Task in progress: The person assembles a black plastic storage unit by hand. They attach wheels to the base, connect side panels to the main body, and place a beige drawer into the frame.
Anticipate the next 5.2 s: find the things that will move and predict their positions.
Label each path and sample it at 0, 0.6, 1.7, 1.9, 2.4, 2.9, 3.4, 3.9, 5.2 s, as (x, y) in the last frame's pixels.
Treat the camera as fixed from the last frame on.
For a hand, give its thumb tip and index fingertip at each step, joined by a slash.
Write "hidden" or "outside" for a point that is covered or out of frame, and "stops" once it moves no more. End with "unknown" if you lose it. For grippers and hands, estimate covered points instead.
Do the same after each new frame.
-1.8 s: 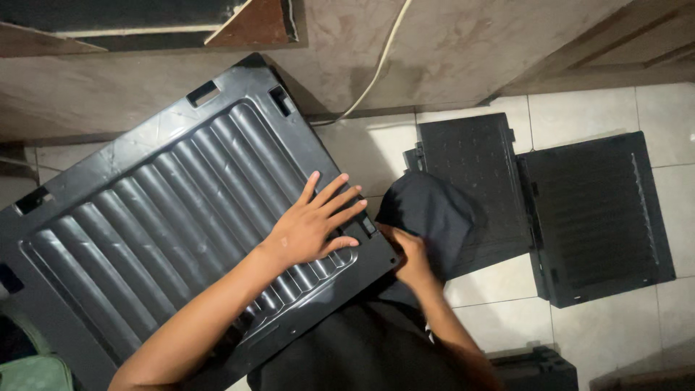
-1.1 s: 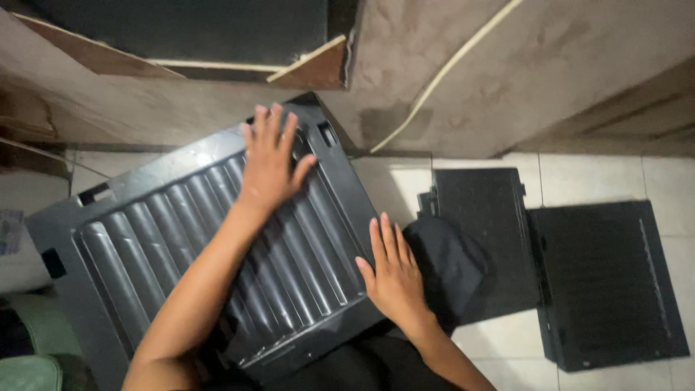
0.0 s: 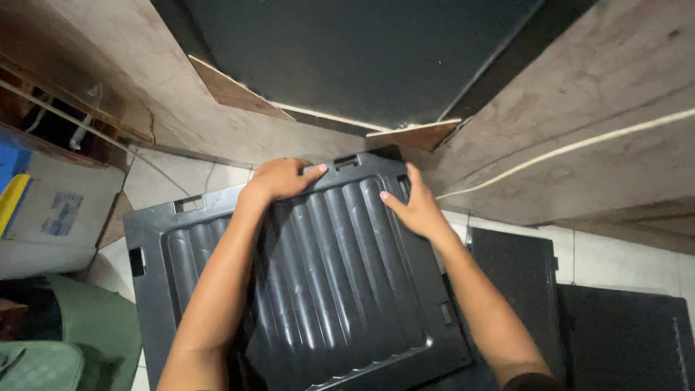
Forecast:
black plastic storage unit with ribbed top: (299, 282) (305, 289) (307, 299) (303, 293) (298, 295) (307, 300) (307, 297) (300, 291) (299, 291)
left hand: (324, 170)/(311, 173) (327, 173)/(315, 174) (286, 169)/(265, 185) (286, 175)/(272, 182) (235, 191)/(229, 195) (168, 212)/(169, 215) (146, 207)/(164, 200) (184, 374)/(188, 341) (132, 389)/(126, 372)
right hand: (384, 196)/(410, 163) (389, 177)/(400, 151) (317, 154)/(332, 166) (322, 167)/(338, 172) (323, 169)/(334, 169) (223, 199)/(244, 199) (201, 203)/(232, 199) (207, 198)/(228, 190) (186, 192)/(199, 167)

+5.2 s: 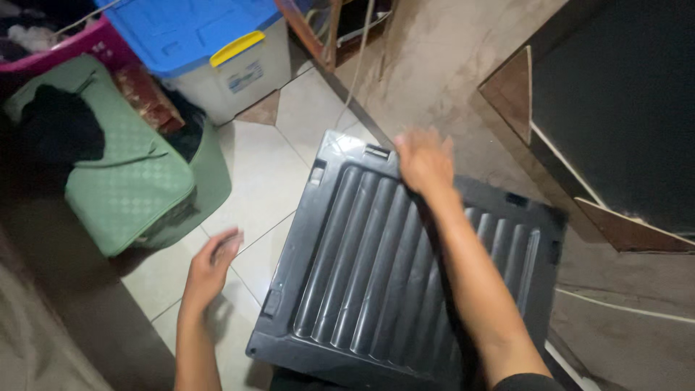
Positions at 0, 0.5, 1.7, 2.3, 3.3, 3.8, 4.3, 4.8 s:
black plastic storage unit with ribbed top: (413, 272) (434, 260) (436, 271) (450, 264) (479, 267) (505, 236) (649, 249) (548, 285)
left hand: (236, 244)/(236, 228) (332, 130)/(335, 131) (369, 142)/(357, 141) (377, 136)/(361, 145) (375, 132)/(366, 142) (325, 164)/(312, 140) (334, 251)/(320, 209) (345, 278)/(329, 233)
right hand: (396, 135)/(410, 123) (400, 140)/(405, 159) (444, 167)/(447, 174) (432, 157)/(443, 169) (483, 179)/(490, 169) (375, 160)/(409, 116) (558, 308)/(563, 249) (488, 373)/(528, 350)

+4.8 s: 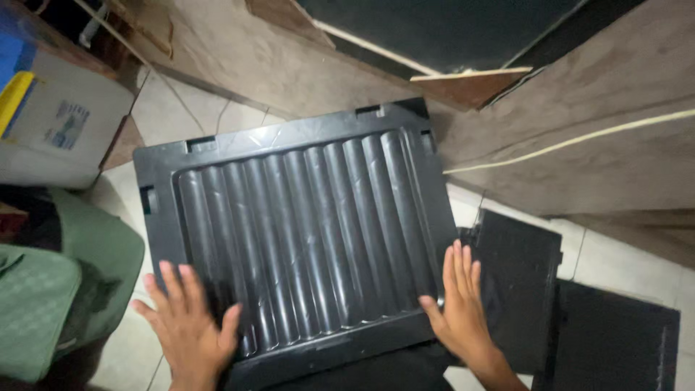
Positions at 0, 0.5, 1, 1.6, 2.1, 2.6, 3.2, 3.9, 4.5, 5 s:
black plastic storage unit with ribbed top: (304, 239) (311, 246) (280, 221) (227, 178) (227, 166) (185, 176) stops
left hand: (245, 285)/(202, 253) (232, 321)/(182, 297) (156, 321)/(104, 318) (67, 273)/(55, 269) (122, 280)/(85, 279) outside outside outside outside outside
right hand: (421, 293)/(452, 251) (409, 304)/(430, 242) (364, 288)/(373, 235) (274, 295)/(268, 243) (274, 292)/(250, 240) outside outside outside outside outside

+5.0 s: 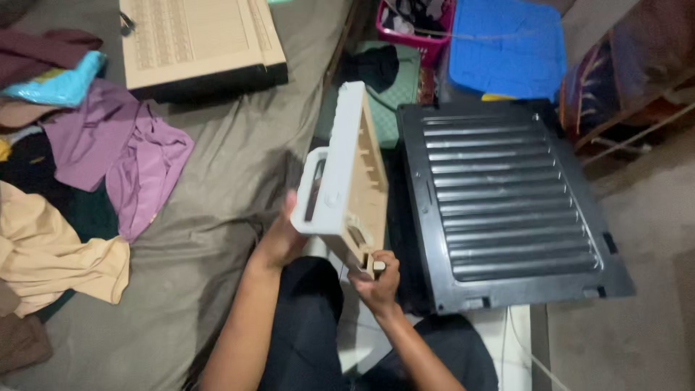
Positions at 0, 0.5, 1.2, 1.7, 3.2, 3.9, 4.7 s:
beige door panel with white handle: (353, 190) (354, 199) (341, 189) (347, 183) (359, 190) (361, 193) (366, 199)
left hand: (298, 190)/(325, 173) (319, 207)/(324, 204) (287, 205)/(298, 201) (290, 182)/(303, 181) (343, 156)/(349, 168) (343, 162)/(349, 174) (347, 167)/(352, 179)
right hand: (356, 259)/(378, 247) (352, 267)/(370, 259) (364, 267)/(362, 252) (368, 266)/(369, 251) (345, 258)/(346, 244) (345, 264)/(346, 244) (350, 263)/(358, 254)

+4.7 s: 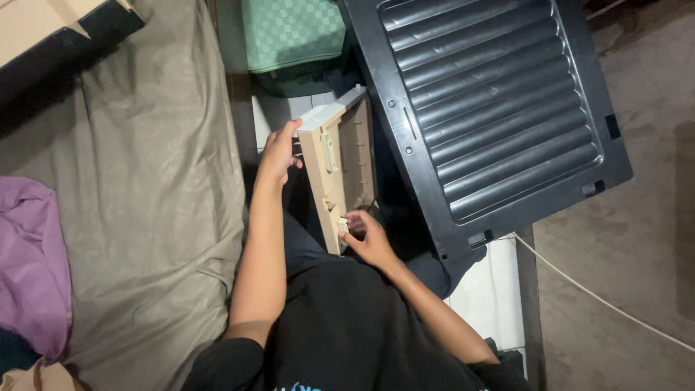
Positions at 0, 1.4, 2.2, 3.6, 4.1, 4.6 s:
beige door panel with white handle: (339, 168) (336, 115) (302, 92) (304, 106) (307, 103) (324, 90)
left hand: (297, 120)/(307, 130) (347, 125)/(320, 103) (294, 63)/(275, 47) (303, 72)/(282, 54) (315, 72)/(292, 57) (341, 67)/(308, 21)
right hand: (340, 232)/(345, 219) (325, 174)/(335, 135) (323, 125)/(334, 120) (336, 52)/(346, 54) (337, 79)/(341, 71) (341, 91)/(342, 90)

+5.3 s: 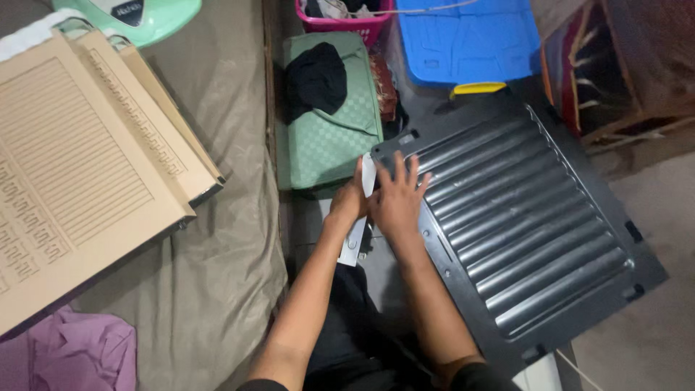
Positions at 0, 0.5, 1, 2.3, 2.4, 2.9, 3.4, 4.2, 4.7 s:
black plastic storage unit with ribbed top: (521, 217) (525, 223) (529, 221) (525, 251) (529, 262) (543, 278) (528, 322) (537, 302) (523, 304)
beige door panel with white handle: (358, 215) (368, 241) (386, 272) (367, 359) (367, 367) (371, 367) (363, 386) stops
left hand: (375, 197)/(355, 154) (383, 214)/(364, 170) (393, 224)/(369, 186) (376, 301)/(334, 276) (386, 305)/(349, 276) (393, 318)/(366, 282) (382, 262)/(377, 249) (380, 204)/(380, 192) (369, 197)/(369, 189)
right hand: (371, 198)/(381, 166) (423, 228)/(411, 183) (451, 259)/(453, 230) (477, 357)/(472, 318) (485, 370)/(480, 331) outside/(505, 355) (404, 307)/(411, 280) (418, 250)/(429, 226) (415, 246)/(427, 222)

